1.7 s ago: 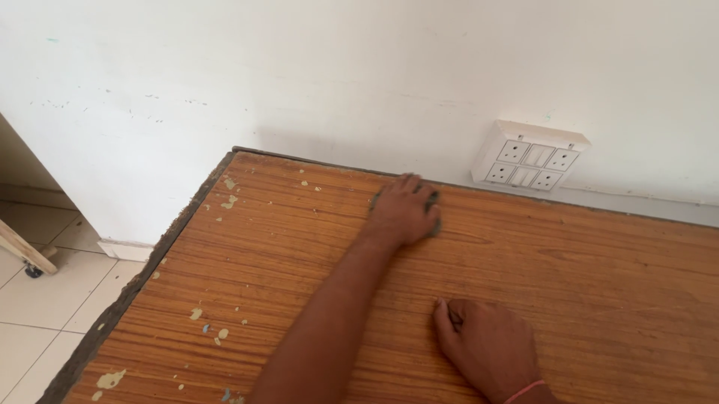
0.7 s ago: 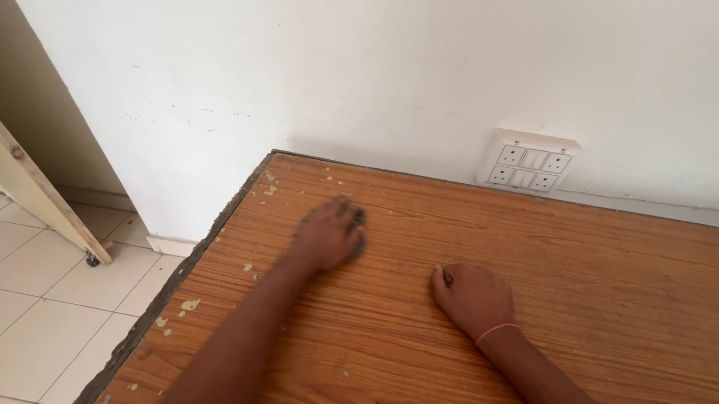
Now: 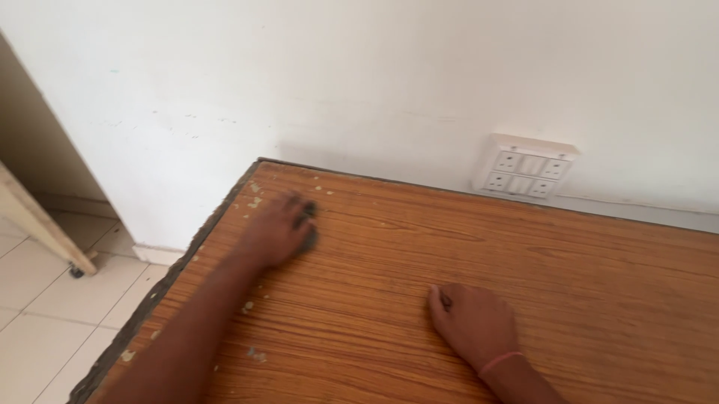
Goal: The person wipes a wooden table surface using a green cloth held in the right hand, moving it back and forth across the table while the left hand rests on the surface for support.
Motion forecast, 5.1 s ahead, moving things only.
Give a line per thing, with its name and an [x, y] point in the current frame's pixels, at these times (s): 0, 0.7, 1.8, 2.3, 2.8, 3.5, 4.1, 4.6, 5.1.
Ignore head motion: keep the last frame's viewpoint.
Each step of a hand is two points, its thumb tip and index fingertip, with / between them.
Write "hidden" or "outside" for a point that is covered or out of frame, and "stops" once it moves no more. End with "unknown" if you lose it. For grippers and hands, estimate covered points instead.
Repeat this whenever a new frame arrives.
dark green cloth: [306, 222] [313, 187] [415, 211] [282, 207] [279, 230] [291, 189] [288, 179] [356, 207] [398, 225]
left hand: [311, 221]/[303, 197] [319, 184]/[311, 165] [422, 212]/[416, 191] [288, 205]/[278, 184] [285, 227]/[274, 203] [297, 186]/[285, 167] [294, 178]/[284, 160] [363, 208]/[356, 187] [406, 223]/[405, 207]

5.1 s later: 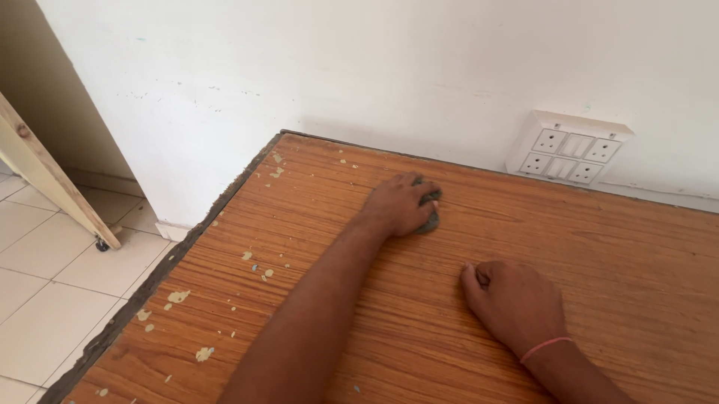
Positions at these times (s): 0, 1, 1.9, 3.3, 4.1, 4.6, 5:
dark green cloth: [428, 205] [353, 160] [447, 218] [340, 165] [455, 209] [331, 208] [306, 182]
left hand: [438, 202]/[436, 186] [360, 159]/[350, 144] [456, 220]/[447, 199] [347, 164]/[339, 146] [469, 209]/[457, 184] [342, 206]/[333, 185] [314, 179]/[303, 159]
right hand: [466, 268]/[487, 300] [466, 266]/[482, 295] [483, 271]/[496, 292] [472, 263]/[490, 290] stops

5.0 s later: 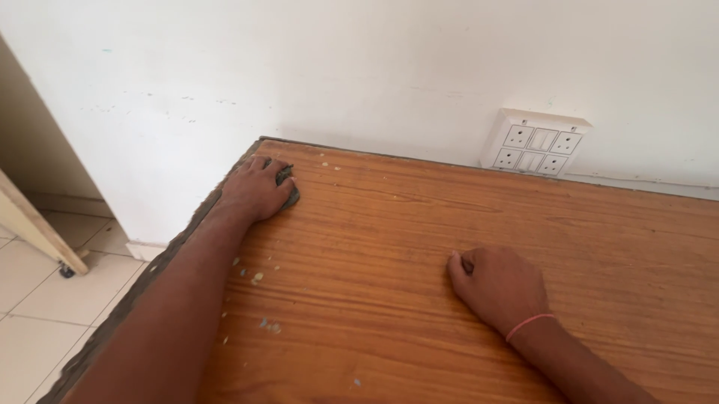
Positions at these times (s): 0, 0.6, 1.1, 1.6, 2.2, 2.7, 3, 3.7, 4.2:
dark green cloth: [284, 183] [380, 187] [425, 271] [393, 264] [383, 197] [434, 236] [424, 279] [399, 206] [442, 224]
left hand: [293, 180]/[280, 160] [385, 176]/[376, 166] [437, 229]/[435, 206] [339, 228]/[317, 196] [336, 222]/[325, 197] stops
right hand: [453, 256]/[471, 280] [455, 254]/[473, 281] [443, 248]/[460, 259] [380, 276]/[383, 250] [374, 200]/[378, 182] [435, 242]/[437, 227] [420, 289]/[430, 272] [388, 207]/[401, 195] [430, 228]/[441, 213]

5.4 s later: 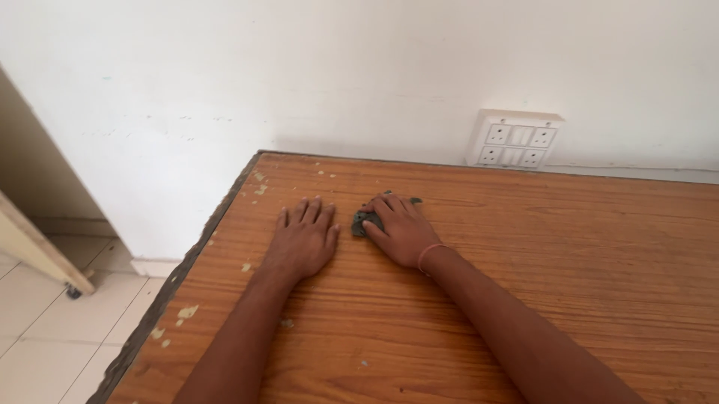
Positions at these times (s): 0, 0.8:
dark green cloth: [368, 221] [493, 279]
right hand: [366, 224]/[367, 211] [495, 288]/[487, 266]

